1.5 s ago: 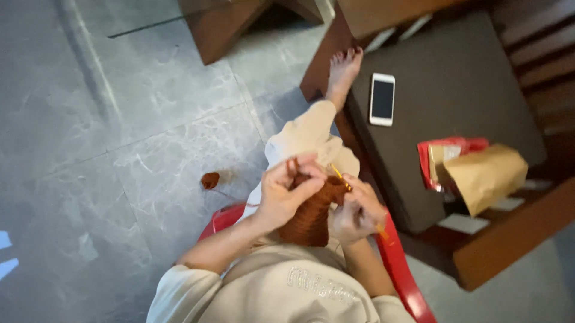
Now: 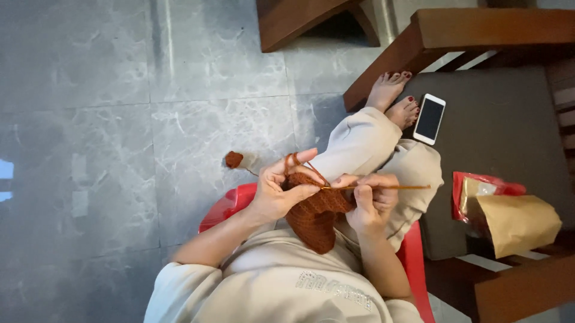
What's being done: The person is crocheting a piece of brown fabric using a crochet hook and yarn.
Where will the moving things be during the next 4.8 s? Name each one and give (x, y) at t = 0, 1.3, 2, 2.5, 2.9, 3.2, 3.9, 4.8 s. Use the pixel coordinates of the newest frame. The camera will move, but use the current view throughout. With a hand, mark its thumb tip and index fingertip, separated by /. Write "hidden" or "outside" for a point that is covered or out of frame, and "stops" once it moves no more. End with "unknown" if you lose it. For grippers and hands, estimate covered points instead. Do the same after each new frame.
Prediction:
gold crochet hook: (376, 188) (377, 213) (395, 219) (391, 186) (412, 165) (405, 157) (410, 184) (404, 184)
brown crocheted fabric piece: (316, 212) (337, 207) (335, 216) (335, 214) (346, 198) (347, 208) (344, 214) (339, 219)
left hand: (320, 191)/(315, 150) (338, 182)/(332, 157) (339, 189)/(335, 147) (343, 185)/(338, 152) (340, 182)/(347, 134) (354, 173)/(338, 115) (362, 185)/(349, 133) (357, 188)/(361, 149)
right hand: (362, 184)/(366, 183) (354, 195)/(356, 194) (378, 211)/(377, 204) (381, 184)/(378, 186) (384, 160)/(389, 158) (372, 155)/(376, 147) (398, 178)/(395, 179) (392, 184)/(389, 183)

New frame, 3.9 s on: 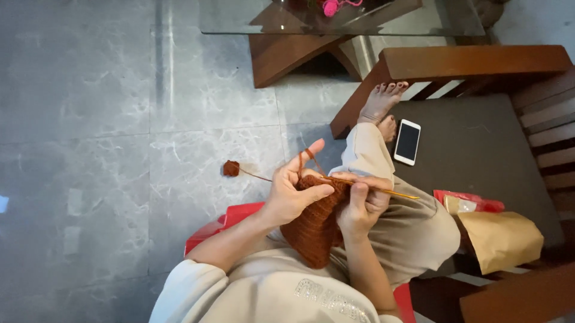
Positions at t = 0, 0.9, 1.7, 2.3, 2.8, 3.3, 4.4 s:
gold crochet hook: (370, 188) (367, 189) (350, 182) (365, 184) (384, 194) (375, 181) (350, 192)
left hand: (330, 192)/(318, 147) (324, 194)/(327, 160) (318, 181)/(301, 135) (325, 190)/(311, 146) (326, 195)/(324, 154) (318, 213)/(339, 185) (329, 200)/(325, 157)
right hand: (359, 183)/(358, 184) (355, 189)/(355, 190) (326, 176)/(333, 171) (354, 181)/(351, 180) (376, 191)/(372, 193) (366, 190)/(363, 193) (345, 204)/(348, 205)

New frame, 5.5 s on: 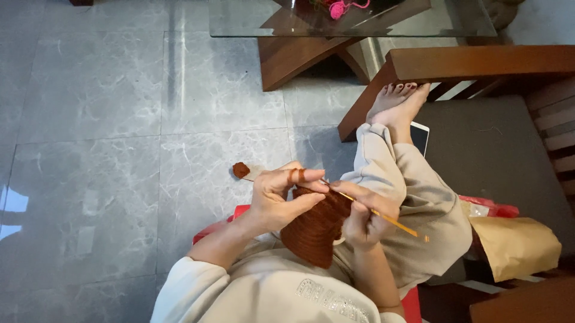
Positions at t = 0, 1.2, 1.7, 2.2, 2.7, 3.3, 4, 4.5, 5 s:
gold crochet hook: (376, 213) (388, 198) (347, 232) (362, 200) (382, 200) (362, 200) (416, 206) (385, 211) (383, 213)
brown crocheted fabric piece: (314, 226) (314, 227) (308, 220) (307, 224) (310, 221) (311, 223) (360, 235) (347, 234) (348, 227)
left hand: (324, 196)/(322, 172) (327, 195)/(324, 155) (330, 186)/(319, 143) (323, 197)/(323, 150) (322, 191)/(323, 159) (327, 199)/(325, 171) (364, 173)/(374, 167) (374, 204)/(357, 146) (371, 212)/(355, 161)
right hand: (351, 203)/(332, 191) (376, 197)/(373, 203) (335, 199)/(335, 202) (351, 195)/(346, 192) (384, 198)/(376, 200) (347, 194)/(349, 191) (411, 200)/(410, 200) (379, 208)/(379, 205) (378, 209)/(380, 205)

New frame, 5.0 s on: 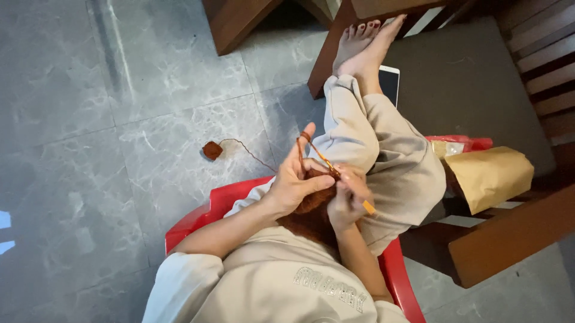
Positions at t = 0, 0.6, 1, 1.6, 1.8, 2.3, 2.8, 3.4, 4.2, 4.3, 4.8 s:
gold crochet hook: (346, 184) (378, 186) (383, 187) (378, 176) (384, 181) (384, 186) (378, 178) (360, 186) (344, 201) (359, 197) (360, 180)
brown crocheted fabric piece: (312, 205) (318, 210) (324, 216) (324, 219) (326, 215) (325, 220) (323, 219) (318, 213) (314, 209) (315, 206) (315, 212)
left hand: (333, 184)/(312, 130) (332, 186)/(317, 132) (332, 193)/(329, 144) (328, 202)/(340, 158) (327, 189)/(325, 144) (326, 204)/(334, 153) (330, 199)/(332, 151) (331, 192)/(318, 133) (325, 184)/(308, 127) (329, 185)/(313, 129) (325, 189)/(309, 126)
right hand: (340, 180)/(342, 175) (377, 187)/(368, 185) (369, 184)/(368, 184) (374, 179)/(368, 182) (380, 179)/(373, 182) (383, 189)/(373, 194) (380, 180)/(370, 182) (352, 181)/(353, 184) (330, 195)/(340, 199) (354, 197)/(353, 191) (361, 176)/(357, 177)

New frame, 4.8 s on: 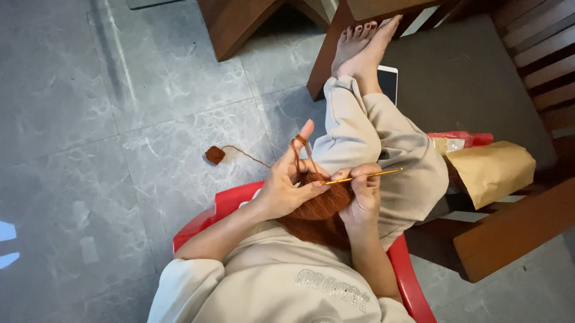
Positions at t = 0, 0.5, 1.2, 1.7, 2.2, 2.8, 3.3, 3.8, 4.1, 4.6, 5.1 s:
gold crochet hook: (361, 177) (362, 183) (375, 181) (361, 216) (372, 207) (382, 186) (387, 201) (371, 191) (357, 203) (348, 191) (385, 199)
left hand: (327, 187)/(308, 125) (327, 194)/(314, 128) (324, 192)/(310, 125) (328, 183)/(324, 150) (327, 193)/(322, 139) (326, 191)/(326, 148) (330, 196)/(331, 150) (331, 200)/(330, 153) (335, 199)/(322, 137) (329, 200)/(319, 145) (326, 193)/(319, 142)
right hand: (362, 173)/(358, 174) (361, 180)/(353, 181) (378, 177)/(369, 180) (346, 201)/(343, 195) (364, 208)/(354, 197) (385, 185)/(375, 187) (386, 202)/(376, 202) (364, 191)/(359, 193) (344, 201)/(348, 197) (351, 199)/(348, 191) (374, 196)/(363, 196)

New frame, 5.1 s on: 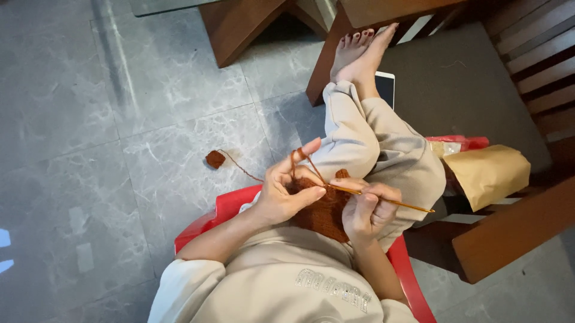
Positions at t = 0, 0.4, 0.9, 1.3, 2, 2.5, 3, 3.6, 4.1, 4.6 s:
gold crochet hook: (381, 198) (375, 186) (350, 205) (355, 196) (383, 210) (378, 186) (362, 196) (369, 182) (377, 189) (352, 229)
left hand: (324, 194)/(316, 144) (323, 193)/(325, 153) (329, 195)/(322, 150) (331, 199)/(323, 147) (326, 204)/(328, 155) (323, 202)/(331, 167) (324, 192)/(324, 156) (326, 197)/(328, 153) (322, 200)/(326, 162) (323, 189)/(320, 157)
right hand: (370, 195)/(360, 196) (375, 186)/(364, 190) (330, 198)/(334, 195) (350, 200)/(344, 193) (373, 210)/(368, 205) (380, 187)/(368, 189) (352, 193)/(350, 191) (379, 181)/(367, 180) (383, 189)/(374, 189) (347, 215)/(337, 192)

